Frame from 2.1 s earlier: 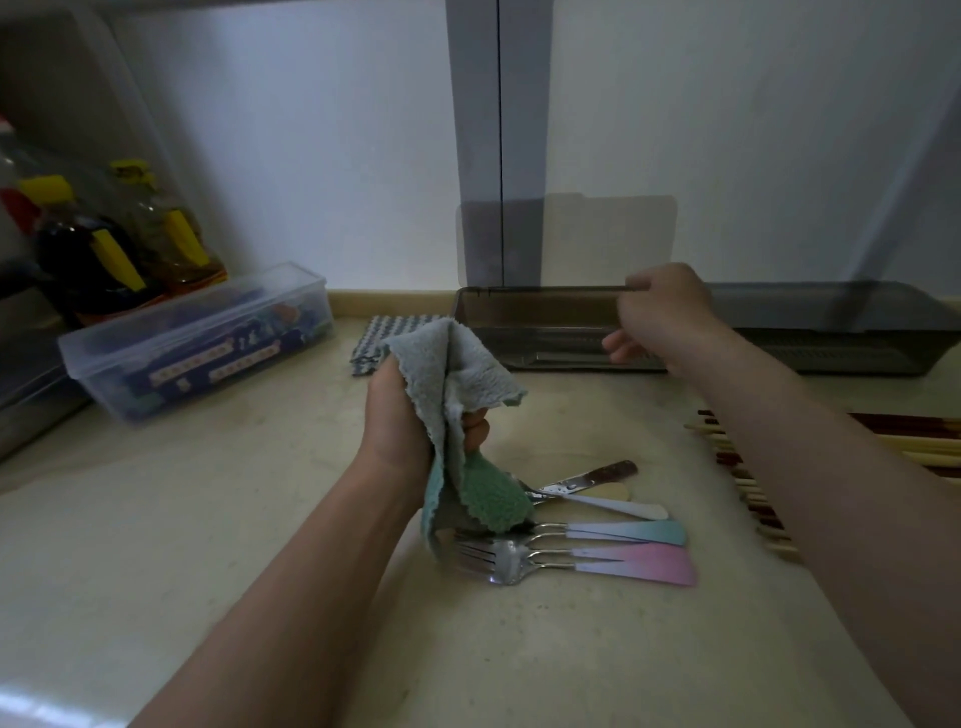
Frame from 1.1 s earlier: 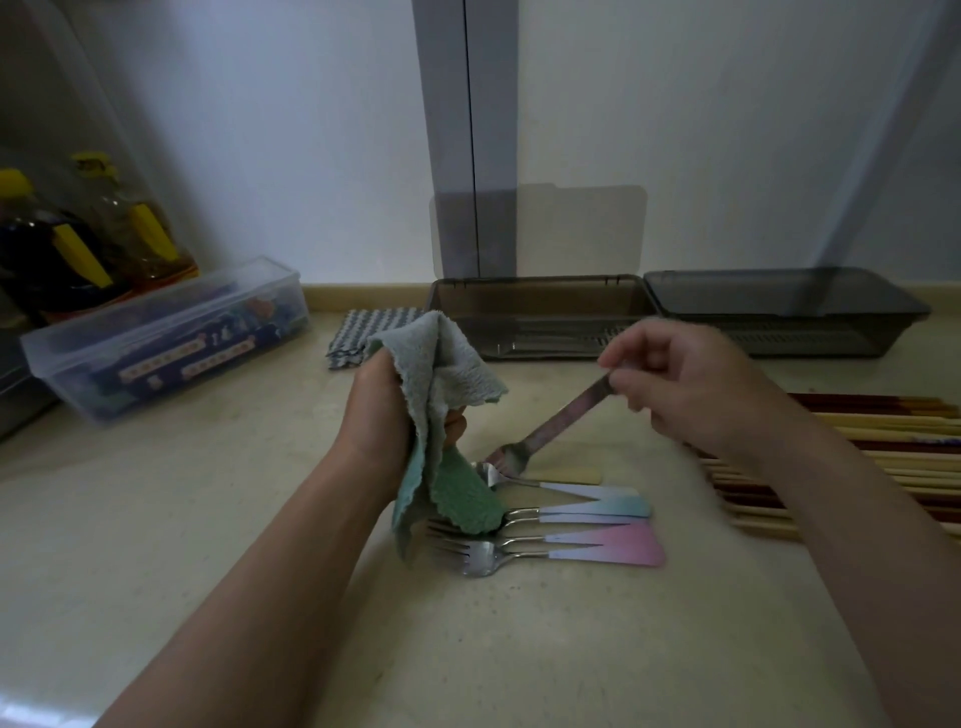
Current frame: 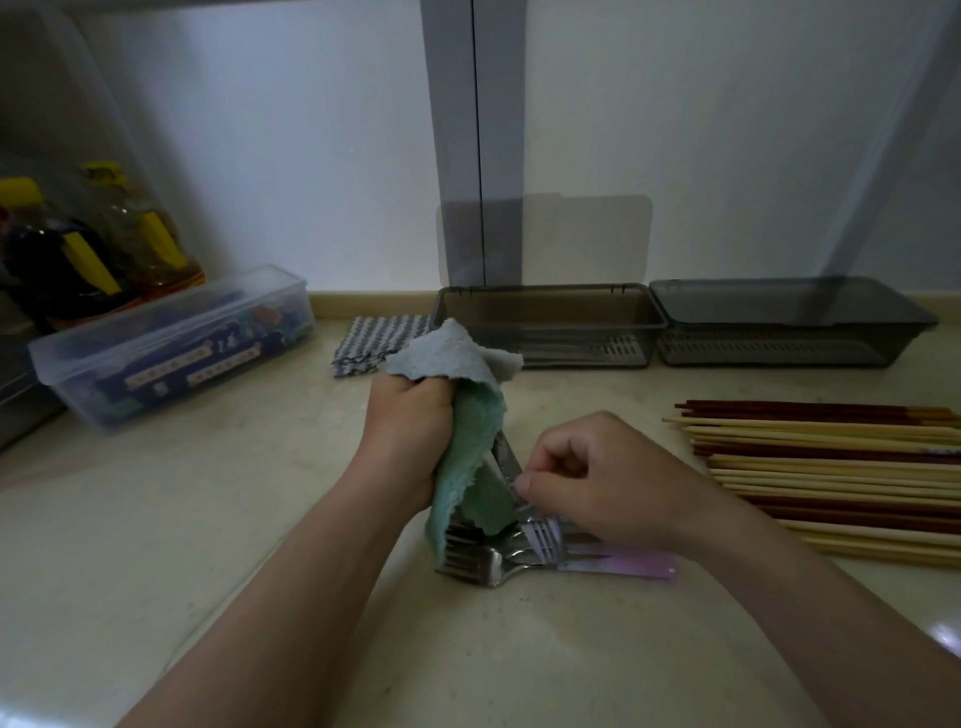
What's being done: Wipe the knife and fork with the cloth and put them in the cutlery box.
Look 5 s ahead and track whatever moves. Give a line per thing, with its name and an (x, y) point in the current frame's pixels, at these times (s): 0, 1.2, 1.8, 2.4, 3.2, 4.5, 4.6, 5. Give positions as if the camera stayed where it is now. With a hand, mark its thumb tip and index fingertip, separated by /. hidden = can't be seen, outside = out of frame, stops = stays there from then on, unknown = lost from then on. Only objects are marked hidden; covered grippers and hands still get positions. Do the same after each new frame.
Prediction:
green and grey cloth: (467, 420) (521, 460) (532, 487) (490, 469) (456, 429) (458, 433) (466, 430) (490, 452)
all-steel fork: (509, 470) (537, 445) (587, 423) (617, 368) hidden hidden hidden hidden
white-handled fork: (561, 495) (561, 495) (561, 495) (561, 495) (561, 495) (593, 413) (611, 403) (540, 524)
left hand: (459, 364)/(504, 358) (538, 425)/(565, 451) (552, 461)/(557, 493) (526, 409)/(522, 440) (468, 353)/(483, 364) (463, 351)/(484, 366) (457, 363)/(476, 372) (489, 413)/(514, 411)
right hand: (511, 478)/(529, 497) (578, 361)/(570, 398) (648, 336)/(622, 359) (700, 313)/(679, 322) (586, 293)/(599, 286) (633, 358)/(649, 348) (658, 328)/(674, 324) (511, 437)/(570, 405)

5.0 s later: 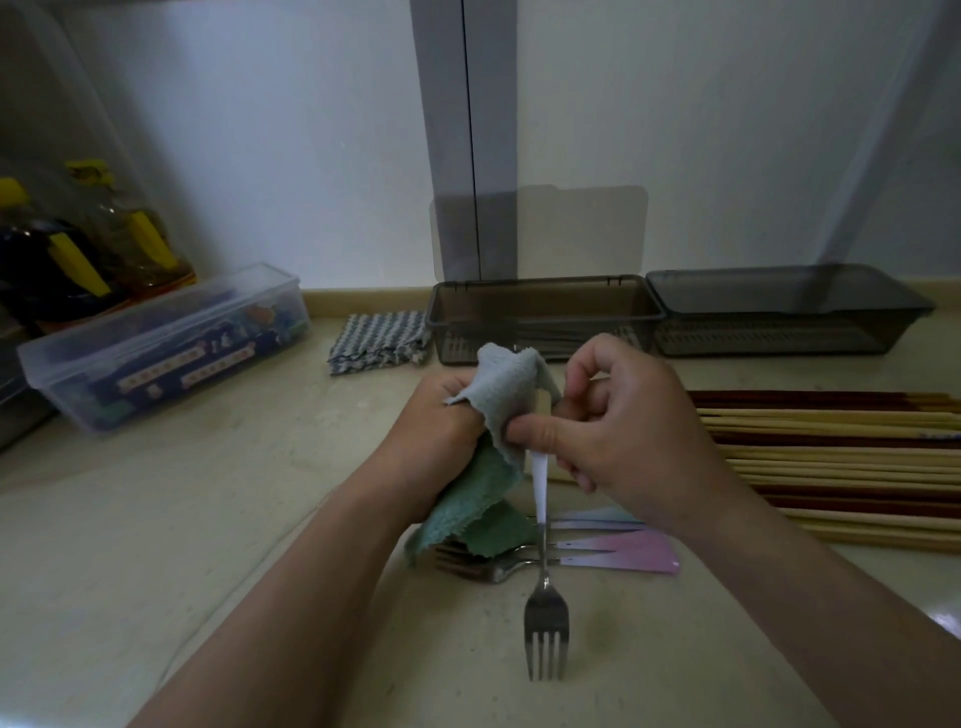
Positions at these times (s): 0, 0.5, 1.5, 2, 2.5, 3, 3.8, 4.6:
green and grey cloth: (490, 447) (447, 427) (496, 401) (533, 467) (543, 484) (521, 469) (477, 435) (458, 426)
white-handled fork: (542, 518) (497, 447) (503, 403) (543, 456) (597, 416) (626, 379) (523, 299) hidden
left hand: (488, 408)/(513, 405) (448, 355)/(467, 367) (508, 366)/(527, 385) (558, 432)/(571, 460) (572, 465)/(577, 489) (543, 450)/(543, 481) (503, 384)/(509, 416) (457, 352)/(483, 350)
right hand: (510, 431)/(570, 397) (496, 466)/(525, 500) (506, 421)/(502, 447) (573, 359)/(568, 392) (638, 330)/(619, 353) (669, 339)/(657, 344) (568, 276)/(552, 265) (570, 480)/(573, 471)

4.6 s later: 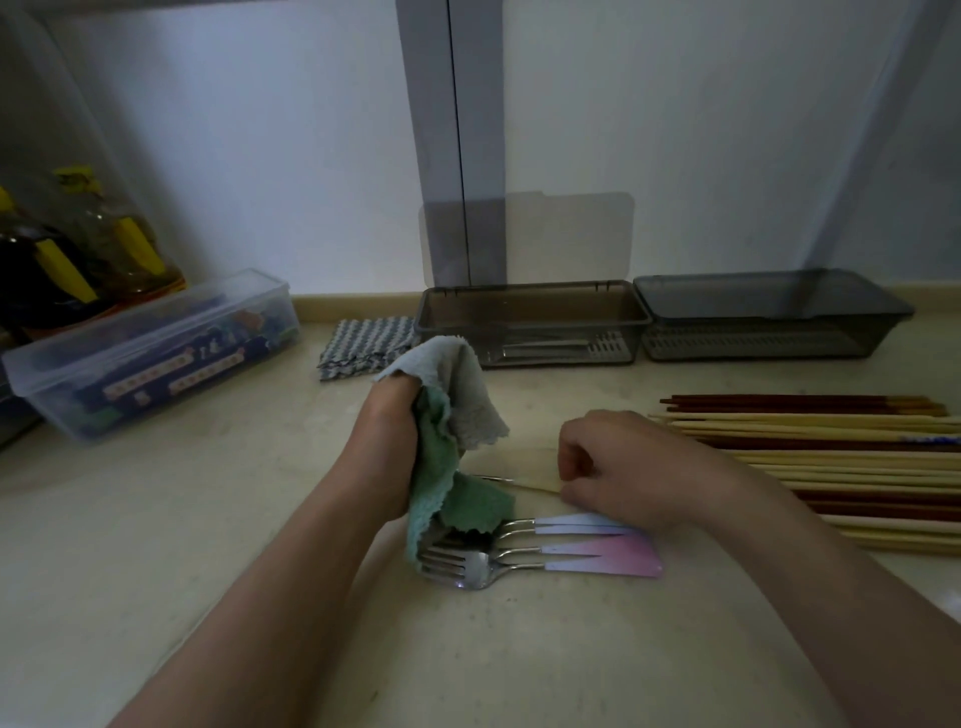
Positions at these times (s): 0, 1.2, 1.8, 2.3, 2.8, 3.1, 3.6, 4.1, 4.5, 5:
green and grey cloth: (443, 432) (461, 431) (484, 414) (516, 462) (523, 485) (517, 482) (492, 480) (477, 468) (474, 461) (472, 452)
yellow-handled fork: (526, 483) (483, 483) (490, 447) (530, 460) (590, 397) (598, 382) (562, 277) (511, 315) (523, 346) (523, 346)
left hand: (442, 358)/(468, 356) (464, 365)/(489, 388) (499, 371)/(519, 398) (538, 429)/(548, 466) (538, 476)/(537, 499) (535, 468)/(531, 492) (521, 451)/(513, 482) (511, 424)/(505, 455) (509, 413)/(501, 444) (506, 409)/(501, 439)
right hand: (556, 485)/(559, 476) (483, 445)/(507, 469) (485, 456)/(502, 491) (556, 373)/(560, 409) (626, 325)/(614, 355) (644, 311)/(628, 337) (608, 268)/(608, 270) (568, 300)/(563, 302) (560, 367)/(549, 371) (549, 516)/(549, 516)

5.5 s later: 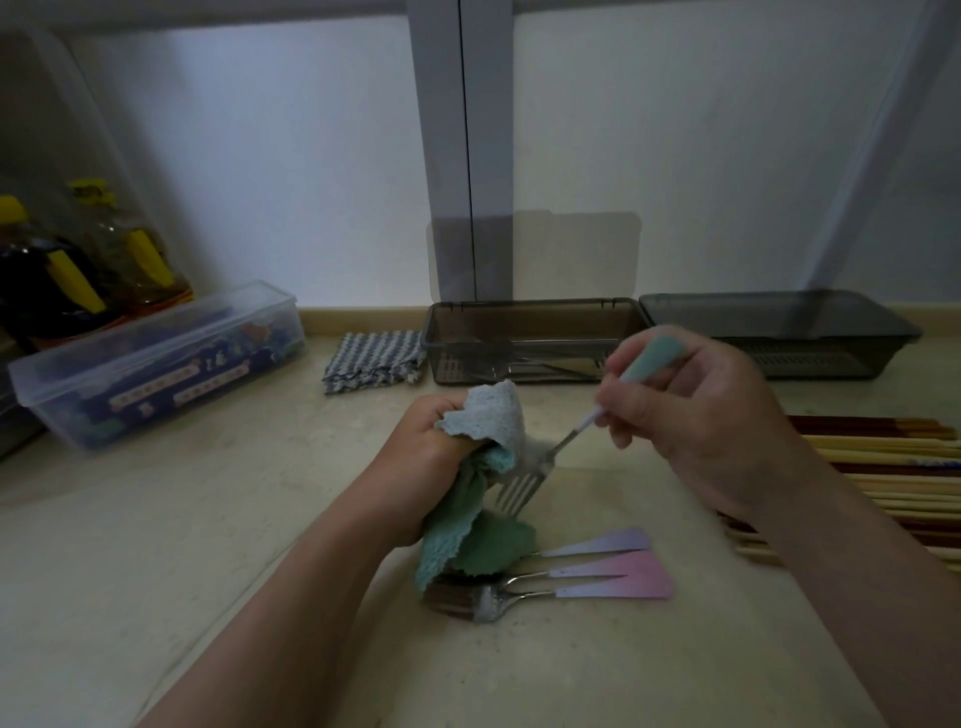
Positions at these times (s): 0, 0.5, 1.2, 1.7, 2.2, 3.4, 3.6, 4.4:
green and grey cloth: (473, 468) (483, 467) (466, 445) (477, 424) (488, 420) (538, 508) (541, 509) (544, 525)
mint-handled fork: (581, 428) (543, 524) (499, 472) (493, 465) (495, 471) (558, 465) (572, 450) (590, 439)
left hand: (509, 415)/(503, 458) (502, 421)/(515, 419) (462, 391)/(493, 399) (478, 390)/(500, 396) (501, 385)/(521, 397) (567, 488)/(573, 517) (576, 487)/(576, 521) (547, 513)/(531, 533)
right hand: (606, 399)/(604, 376) (510, 464)/(533, 466) (483, 521)/(503, 562) (466, 520)/(484, 561) (459, 513)/(470, 550) (594, 377)/(605, 405) (612, 367)/(619, 393) (642, 346)/(631, 372)

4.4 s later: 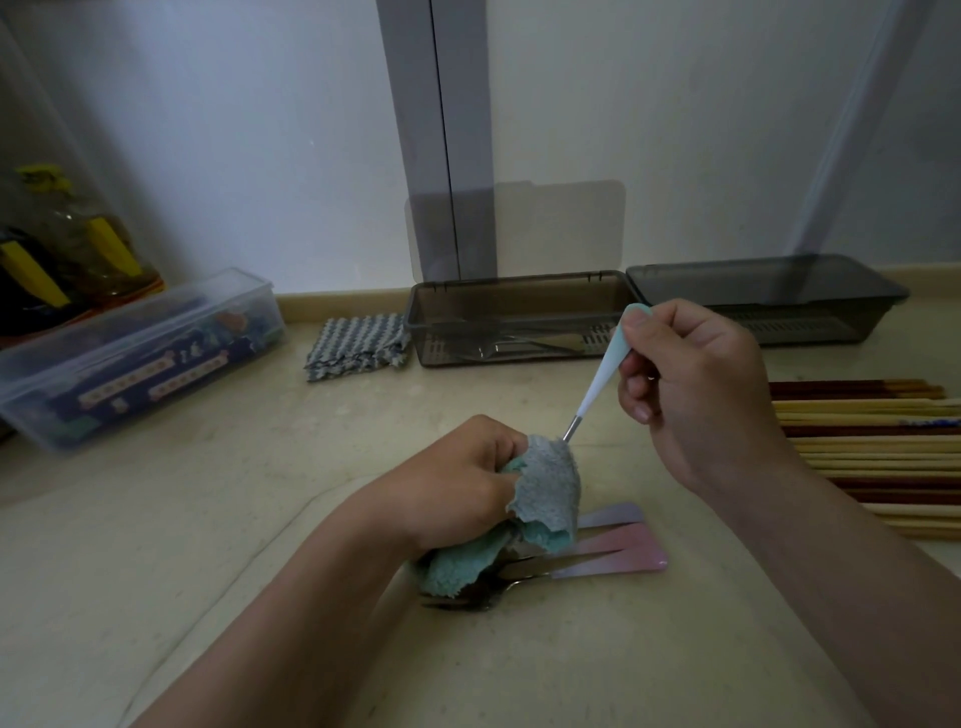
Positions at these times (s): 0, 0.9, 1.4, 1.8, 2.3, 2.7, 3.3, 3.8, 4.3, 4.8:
green and grey cloth: (535, 503) (536, 499) (536, 489) (513, 475) (506, 464) (509, 458) (499, 461) (491, 454) (484, 451) (482, 450)
mint-handled fork: (580, 414) (598, 397) (608, 386) (674, 328) (598, 280) (528, 296) hidden hidden hidden hidden
lavender-handled fork: (584, 521) (584, 521) (584, 521) (584, 521) (584, 521) (584, 521) (584, 521) (537, 536) (545, 503) (614, 462)
left hand: (537, 491)/(523, 512) (528, 485)/(526, 510) (535, 473)/(534, 502) (527, 449)/(525, 481) (531, 415)/(539, 458) (532, 418)/(542, 455) (519, 401)/(528, 450) (510, 394)/(519, 443) (494, 392)/(520, 431) (501, 370)/(533, 418)
right hand: (629, 315)/(619, 342) (652, 301)/(634, 326) (675, 287)/(660, 310) (757, 264)/(746, 276) (679, 287)/(663, 282) (587, 268)/(570, 281) (582, 336)/(569, 336) (604, 521)/(594, 510) (591, 467)/(574, 455) (568, 370)/(566, 341)

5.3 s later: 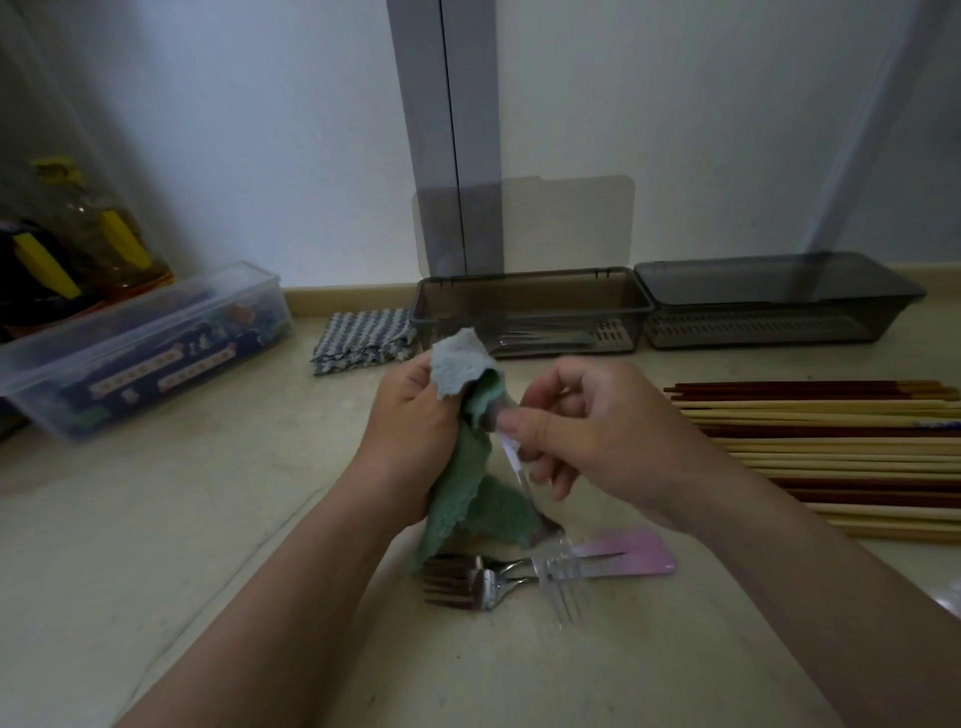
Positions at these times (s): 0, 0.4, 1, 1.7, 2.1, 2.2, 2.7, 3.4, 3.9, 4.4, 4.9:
green and grey cloth: (467, 438) (453, 419) (472, 405) (452, 388) (495, 390) (497, 390) (529, 475) (520, 455) (470, 395) stops
lavender-handled fork: (521, 477) (494, 440) (492, 430) (466, 401) (476, 340) (476, 341) (553, 413) (593, 367) (611, 293) (519, 309) hidden
left hand: (471, 359)/(496, 383) (439, 349)/(466, 365) (463, 359)/(495, 377) (437, 348)/(465, 375) (488, 374)/(510, 409) (492, 377)/(518, 405) (536, 454)/(529, 488) (502, 444)/(511, 474) (460, 380)/(460, 417) stops
right hand: (499, 420)/(519, 422) (491, 445)/(500, 483) (487, 432)/(493, 472) (494, 441)/(495, 476) (502, 414)/(501, 458) (496, 418)/(499, 461) (559, 359)/(551, 370) (622, 313)/(612, 321) (663, 273)/(656, 269) (582, 292)/(565, 291) (596, 331)/(592, 325)

